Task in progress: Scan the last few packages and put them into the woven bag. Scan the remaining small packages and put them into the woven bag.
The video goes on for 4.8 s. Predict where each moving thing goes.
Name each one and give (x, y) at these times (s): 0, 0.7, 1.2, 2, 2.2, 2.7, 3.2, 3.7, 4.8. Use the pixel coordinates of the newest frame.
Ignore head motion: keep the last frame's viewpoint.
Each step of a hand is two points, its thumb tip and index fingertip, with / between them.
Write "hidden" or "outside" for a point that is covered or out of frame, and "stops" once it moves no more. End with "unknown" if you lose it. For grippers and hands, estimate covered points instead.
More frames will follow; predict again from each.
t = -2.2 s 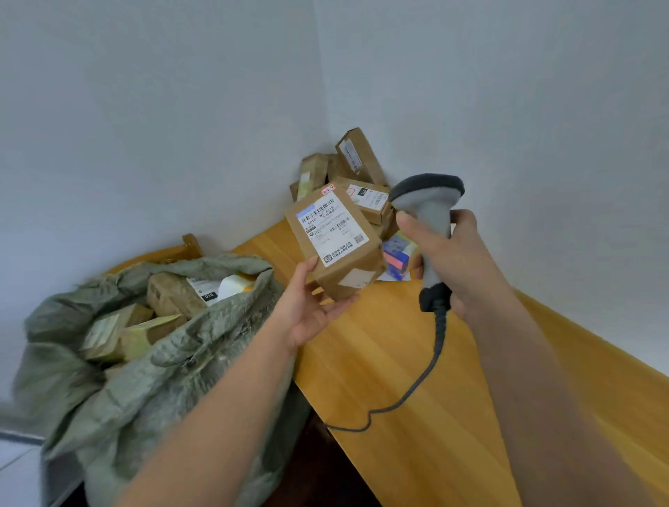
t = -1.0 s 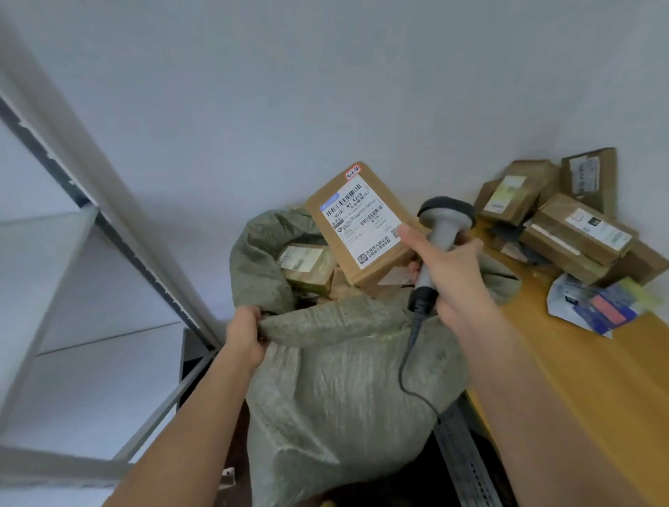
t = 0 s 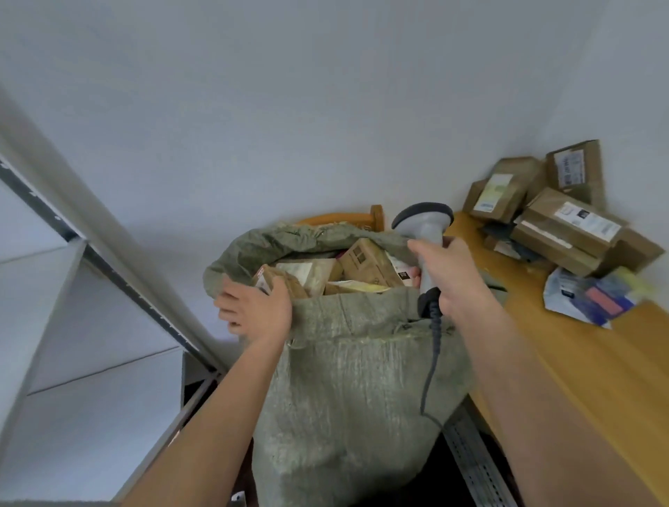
gray corded barcode scanner: (426, 246) outside outside (660, 271) outside outside outside outside (471, 198)
flat cardboard box with red-circled 010 label: (575, 223) (575, 223) (564, 224) (535, 265) (526, 267) (549, 248) (529, 246) (531, 249) (383, 224)
green woven bag: (350, 350) (316, 295) (316, 295) (316, 295) (316, 295) (316, 295) (316, 295) (316, 295) (339, 351)
left hand: (274, 276)/(225, 282) (540, 262)/(540, 234) (601, 234)/(574, 215) (559, 259)/(551, 230) (551, 262)/(539, 239) (577, 242)/(556, 244) (560, 241)/(540, 242) (558, 247)/(547, 246) (396, 315)/(389, 312)
right hand: (411, 240)/(427, 240) outside outside (645, 264)/(661, 267) (660, 266)/outside outside outside outside (448, 201)/(455, 198)

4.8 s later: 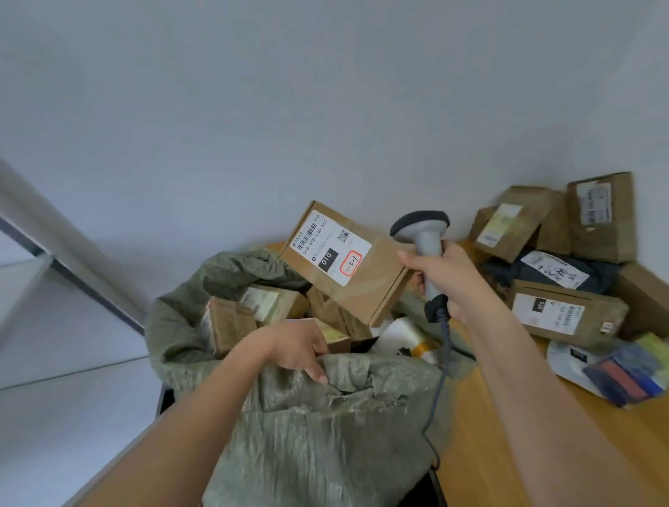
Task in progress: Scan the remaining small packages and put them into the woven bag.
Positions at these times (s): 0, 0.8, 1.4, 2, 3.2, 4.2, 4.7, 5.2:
gray corded barcode scanner: (426, 251) (541, 284) outside outside outside outside (478, 267) (408, 254)
taped cardboard box with 060 label: (565, 314) (565, 314) (551, 315) (534, 326) (524, 270) (462, 244) (397, 246) (350, 303)
green woven bag: (314, 382) (302, 343) (302, 343) (302, 343) (302, 343) (302, 343) (302, 343) (321, 381)
left hand: (326, 382)/(321, 375) (384, 319)/(380, 323) (535, 311)/(533, 276) (527, 318)/(519, 308) (535, 311)/(525, 308) (470, 286)/(462, 286) (389, 285)/(393, 289) (299, 400)/(307, 392)
right hand: (397, 253)/(409, 248) (514, 277)/(521, 276) outside outside outside outside (442, 256)/(470, 262) (379, 263)/(394, 254)

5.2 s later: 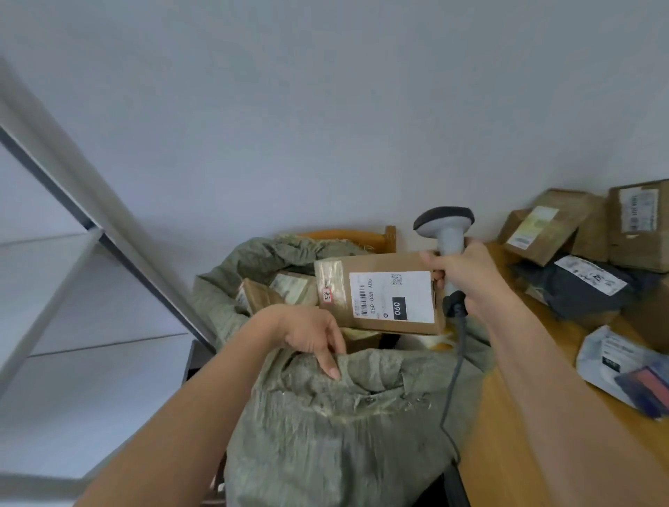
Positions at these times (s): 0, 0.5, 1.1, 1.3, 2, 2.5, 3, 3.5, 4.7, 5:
gray corded barcode scanner: (450, 246) (466, 258) outside outside outside outside outside outside outside outside
small blue, yellow and pink box: (648, 387) (648, 387) (648, 387) (648, 387) outside (626, 396) (578, 455) (569, 472) outside outside
green woven bag: (340, 371) (336, 369) (290, 327) stops
left hand: (336, 377)/(343, 372) (362, 355)/(369, 351) (551, 324)/(546, 326) (587, 353)/(577, 345) outside (631, 394)/(624, 402) (573, 452)/(565, 458) outside/(551, 445) outside outside
right hand: (419, 252)/(435, 244) (442, 258)/(453, 256) outside outside outside outside outside outside outside outside

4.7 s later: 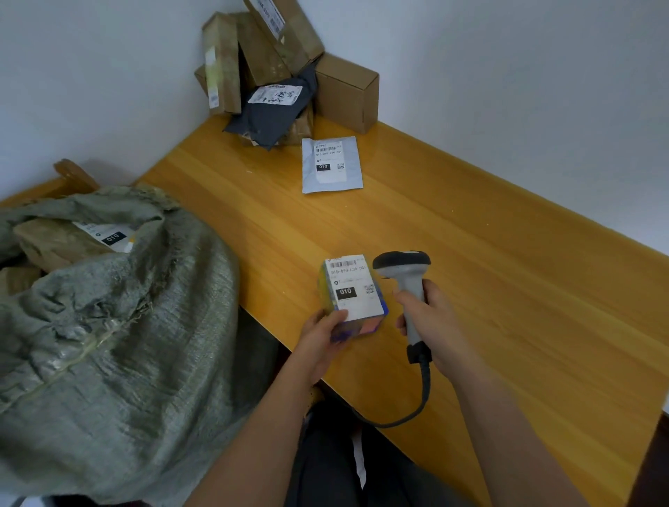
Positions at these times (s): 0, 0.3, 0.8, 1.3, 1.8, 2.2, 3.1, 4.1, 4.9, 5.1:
gray corded barcode scanner: (409, 293) (385, 290) (391, 278) (409, 280) (425, 286) (401, 254) outside (109, 110) (342, 112) (333, 110)
small blue, yellow and pink box: (352, 296) (348, 302) (353, 300) (354, 299) (352, 296) (322, 260) outside outside stops
green woven bag: (115, 329) (115, 329) (115, 329) (115, 329) (115, 329) (115, 329) (170, 335) (116, 292) stops
left hand: (346, 314)/(337, 309) (344, 324)/(322, 321) (348, 319)/(325, 318) (349, 321)/(330, 319) (347, 313)/(336, 314) (314, 288)/(319, 281) outside/(2, 352) (66, 245)/(58, 239) (317, 177)/(302, 170) (323, 173)/(293, 178)
right hand: (394, 286)/(394, 290) (382, 272)/(372, 285) (380, 253)/(371, 276) (397, 249)/(385, 278) (417, 244)/(399, 278) (362, 239)/(380, 248) outside (85, 102)/(92, 107) (339, 91)/(335, 113) (332, 91)/(325, 108)

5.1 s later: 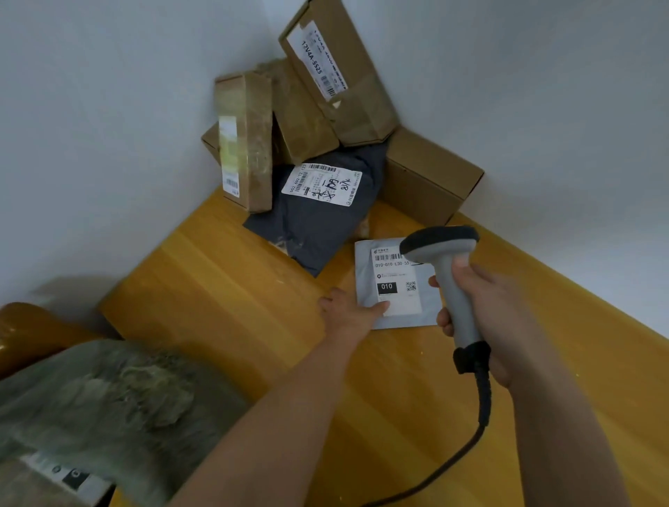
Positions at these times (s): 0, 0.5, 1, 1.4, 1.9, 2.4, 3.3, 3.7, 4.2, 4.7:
gray corded barcode scanner: (451, 282) (473, 277) (511, 296) (446, 443) hidden hidden hidden outside outside (337, 505)
light gray flat mailer: (397, 282) (400, 282) (407, 275) (342, 274) (252, 313) (267, 359) (24, 414) outside outside outside
left hand: (389, 302)/(341, 293) (391, 309)/(358, 296) (396, 312)/(388, 298) (327, 328)/(320, 307) (238, 388)/(225, 363) (247, 450)/(234, 421) outside outside outside (149, 376)/(178, 347)
right hand: (452, 252)/(431, 269) (476, 239)/(452, 259) (519, 252)/(480, 275) (471, 366)/(388, 405) unknown

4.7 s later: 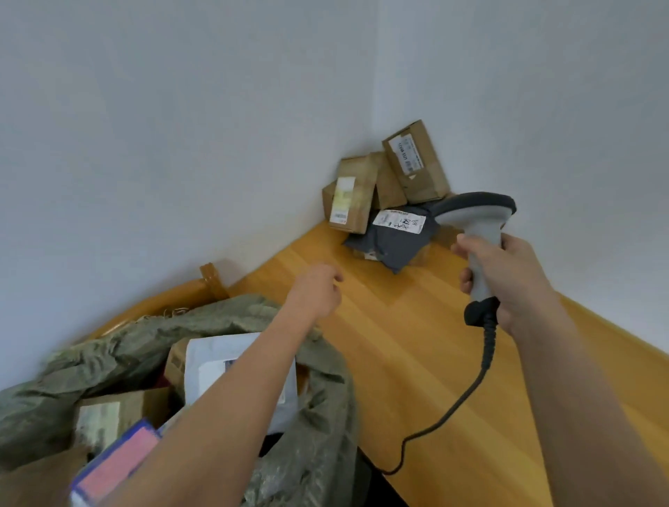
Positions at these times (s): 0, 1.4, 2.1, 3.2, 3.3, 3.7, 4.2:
gray corded barcode scanner: (481, 244) (551, 294) (567, 387) (558, 377) (560, 376) (582, 375) (520, 343)
dark gray plastic mailer: (395, 232) (463, 296) (462, 383) (455, 385) (455, 383) (481, 369) (405, 354)
left hand: (331, 283)/(340, 276) (436, 329)/(442, 325) (418, 403)/(405, 401) (455, 416)/(442, 420) (452, 413)/(441, 414) (439, 381)/(448, 366) (366, 379)/(372, 360)
right hand: (455, 233)/(458, 236) (528, 282)/(528, 286) (566, 359)/(551, 375) (552, 352)/(537, 372) (550, 352)/(537, 369) (552, 365)/(553, 365) (483, 356)/(498, 351)

